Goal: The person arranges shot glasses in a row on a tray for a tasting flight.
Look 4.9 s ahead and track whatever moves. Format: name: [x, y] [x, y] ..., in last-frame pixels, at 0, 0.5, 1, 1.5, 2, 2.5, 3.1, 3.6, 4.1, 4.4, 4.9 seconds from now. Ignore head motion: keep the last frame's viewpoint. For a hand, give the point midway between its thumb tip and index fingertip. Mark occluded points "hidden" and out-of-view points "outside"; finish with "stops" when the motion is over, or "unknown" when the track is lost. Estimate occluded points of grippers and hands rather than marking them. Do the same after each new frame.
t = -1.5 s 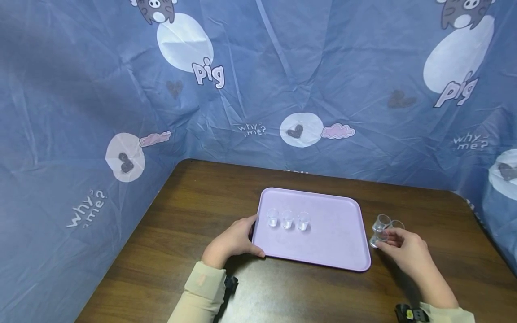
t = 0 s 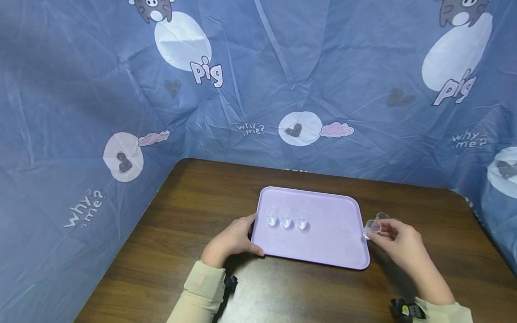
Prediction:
clear shot glass: [372, 230] [355, 228] [339, 225] [326, 224] [321, 223] stops
right hand: [363, 227] [348, 224] [334, 222] [321, 220] [317, 219] [315, 221] [317, 221] [328, 217] [345, 216] [352, 215] [360, 214]

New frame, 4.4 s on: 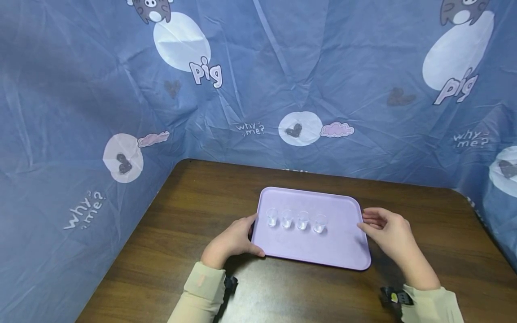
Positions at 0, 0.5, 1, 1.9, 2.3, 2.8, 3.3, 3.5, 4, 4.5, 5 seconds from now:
right hand: [353, 215] [361, 214] [370, 214] [382, 213] [385, 213] [389, 216] [388, 221] [387, 223] stops

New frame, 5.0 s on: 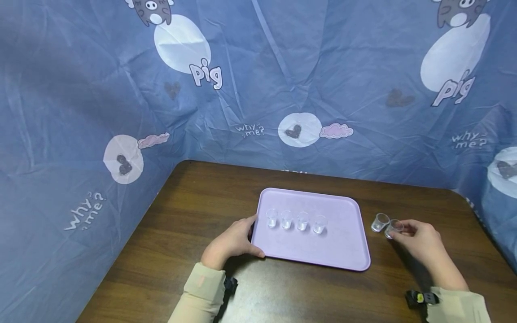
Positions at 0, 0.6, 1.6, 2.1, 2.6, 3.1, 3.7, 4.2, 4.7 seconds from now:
clear shot glass: [393, 229] [395, 227] [392, 225] [387, 226] [381, 227] [370, 227] [357, 229] [346, 229] [338, 229]
right hand: [384, 227] [386, 225] [382, 223] [377, 223] [370, 224] [359, 225] [348, 226] [339, 225] [331, 226]

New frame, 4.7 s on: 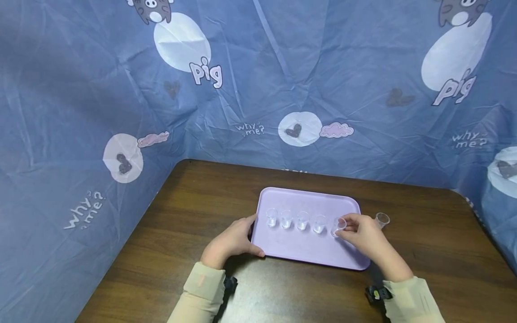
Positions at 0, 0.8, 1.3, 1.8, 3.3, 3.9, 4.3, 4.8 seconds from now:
right hand: [331, 225] [329, 225] [344, 220] [360, 214] [379, 212] [373, 218] stops

